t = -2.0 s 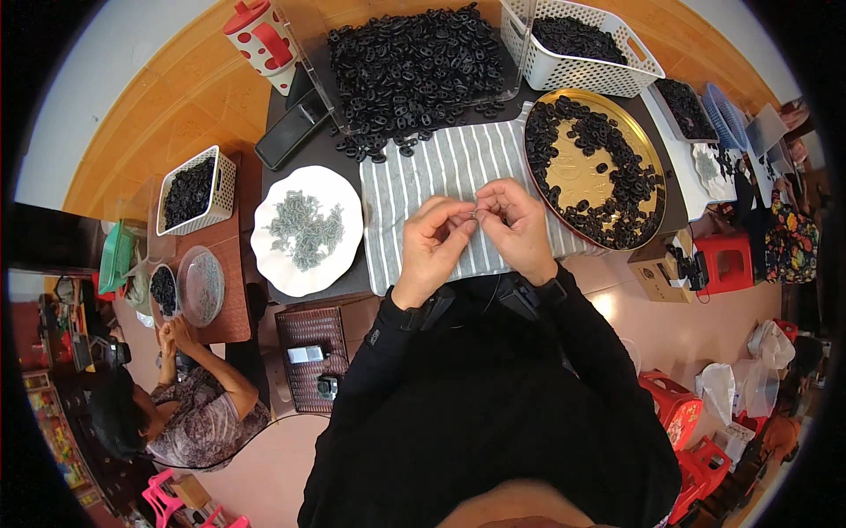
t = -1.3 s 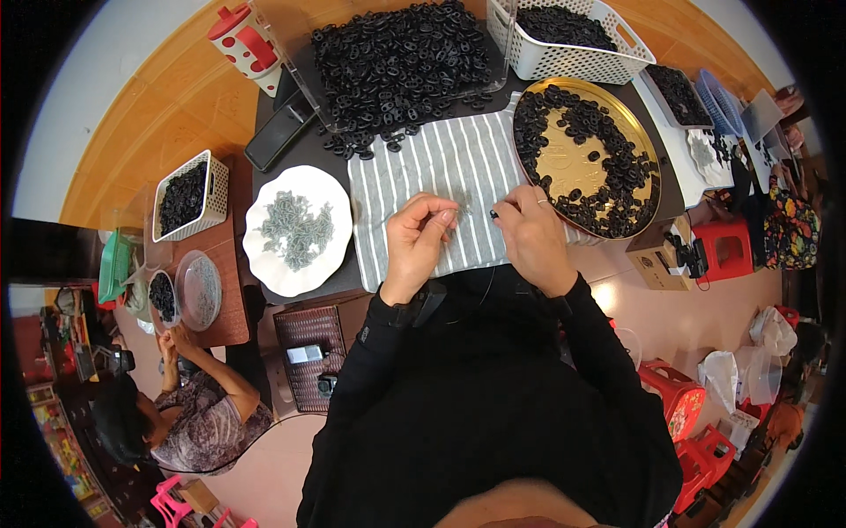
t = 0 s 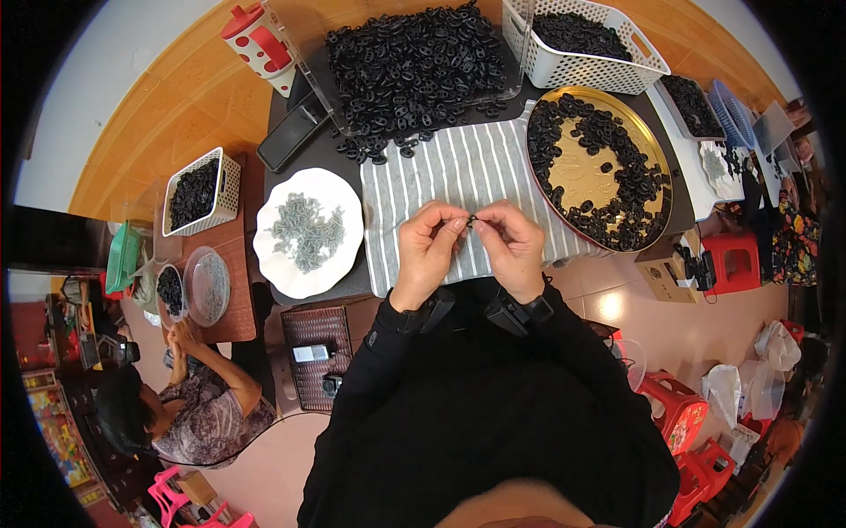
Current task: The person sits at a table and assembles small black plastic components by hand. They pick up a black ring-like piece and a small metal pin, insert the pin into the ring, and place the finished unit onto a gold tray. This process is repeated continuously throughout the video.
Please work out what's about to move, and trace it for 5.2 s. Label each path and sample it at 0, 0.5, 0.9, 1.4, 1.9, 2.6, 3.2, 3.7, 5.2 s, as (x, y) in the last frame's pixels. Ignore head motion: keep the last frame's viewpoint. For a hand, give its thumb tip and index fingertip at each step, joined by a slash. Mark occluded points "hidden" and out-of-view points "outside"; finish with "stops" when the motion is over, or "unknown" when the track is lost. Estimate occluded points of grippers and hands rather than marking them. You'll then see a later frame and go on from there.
black oval plastic ring: hidden hidden hidden hidden hidden hidden hidden (507, 223) (474, 217)
left hand: (461, 220)/(467, 220) (466, 222)/(472, 219) (471, 224)/(474, 213) (459, 223)/(459, 217) (455, 222)/(447, 198) (459, 221)/(451, 198) (461, 224)/(454, 200) (462, 224)/(456, 200) (469, 235)/(473, 210)
right hand: (477, 223)/(479, 219) (481, 224)/(482, 219) (485, 219)/(484, 210) (589, 201)/(588, 194) (584, 207)/(590, 200) (509, 218)/(502, 213) (517, 226)/(522, 224) (518, 224)/(516, 221) (484, 218)/(479, 214)

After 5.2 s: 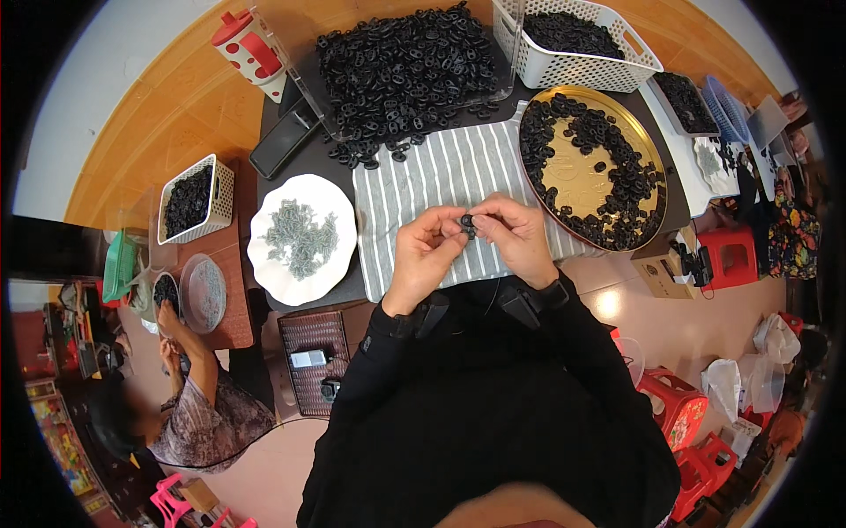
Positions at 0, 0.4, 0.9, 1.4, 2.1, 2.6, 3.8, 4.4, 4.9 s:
black oval plastic ring: hidden hidden hidden hidden hidden hidden (485, 241) (452, 222) (452, 222)
left hand: (462, 238)/(466, 213) (458, 232)/(462, 211) (456, 233)/(459, 211) (457, 235)/(461, 216) (461, 234)/(466, 217) (467, 237)/(471, 220) (438, 217)/(439, 201) stops
right hand: (477, 221)/(472, 217) (476, 225)/(468, 218) (469, 236)/(463, 215) (470, 236)/(467, 217) (470, 235)/(467, 219) (597, 73)/(588, 62) (495, 243)/(502, 238) (576, 212)/(578, 205) (579, 197)/(585, 195)

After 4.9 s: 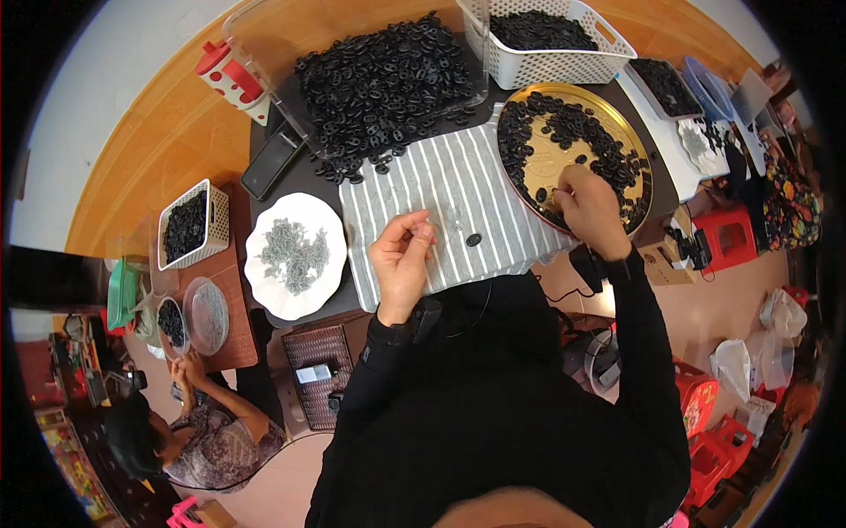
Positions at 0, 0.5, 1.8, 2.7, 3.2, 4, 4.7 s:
right hand: (561, 192)/(567, 189) (433, 228)/(432, 225) (443, 211)/(435, 212) (442, 215)/(438, 214) (442, 218)/(439, 218) stops

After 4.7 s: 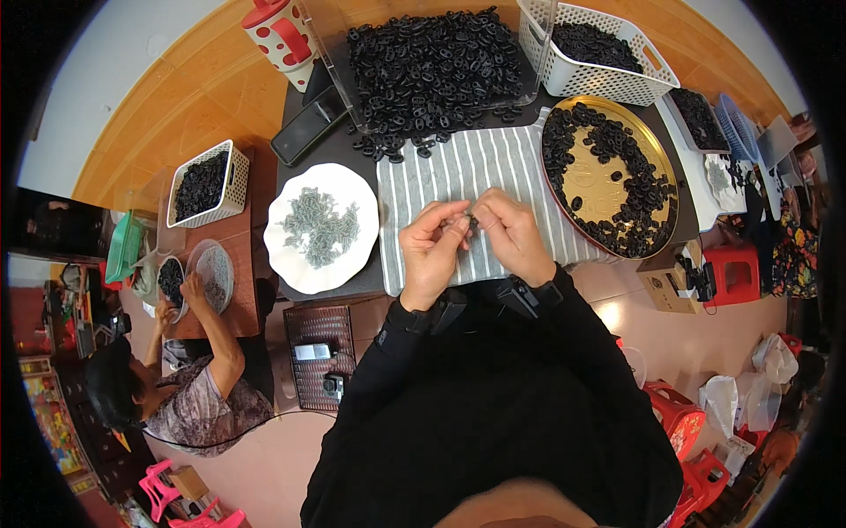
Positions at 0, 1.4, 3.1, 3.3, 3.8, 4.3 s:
black oval plastic ring: (473, 223) (500, 242) (496, 216) (494, 215) (485, 217) (480, 219)
small black plastic insert: (469, 215) (473, 219) (479, 230) stops
right hand: (478, 208)/(483, 215) (503, 249)/(508, 239) (503, 221)/(499, 210) (502, 218)/(496, 209) (493, 222)/(488, 213) (485, 228)/(484, 213)

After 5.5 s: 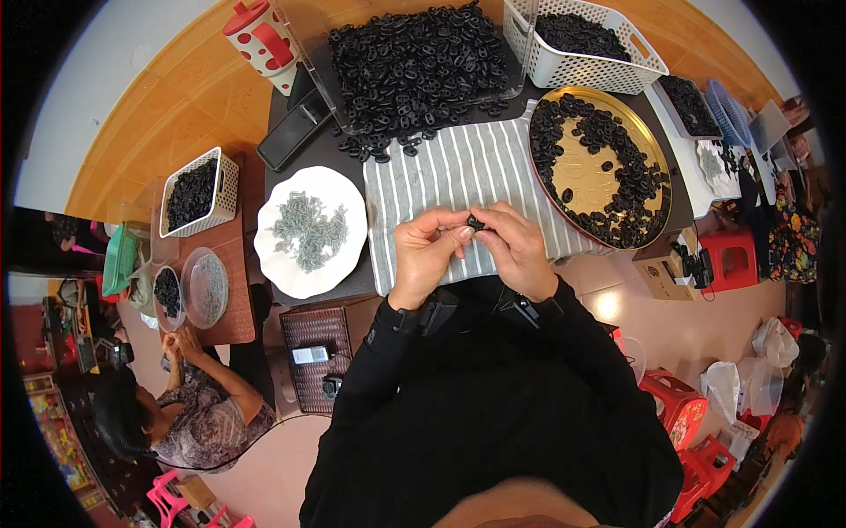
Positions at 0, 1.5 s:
right hand: (480, 233)/(475, 210) (609, 173)/(611, 166)

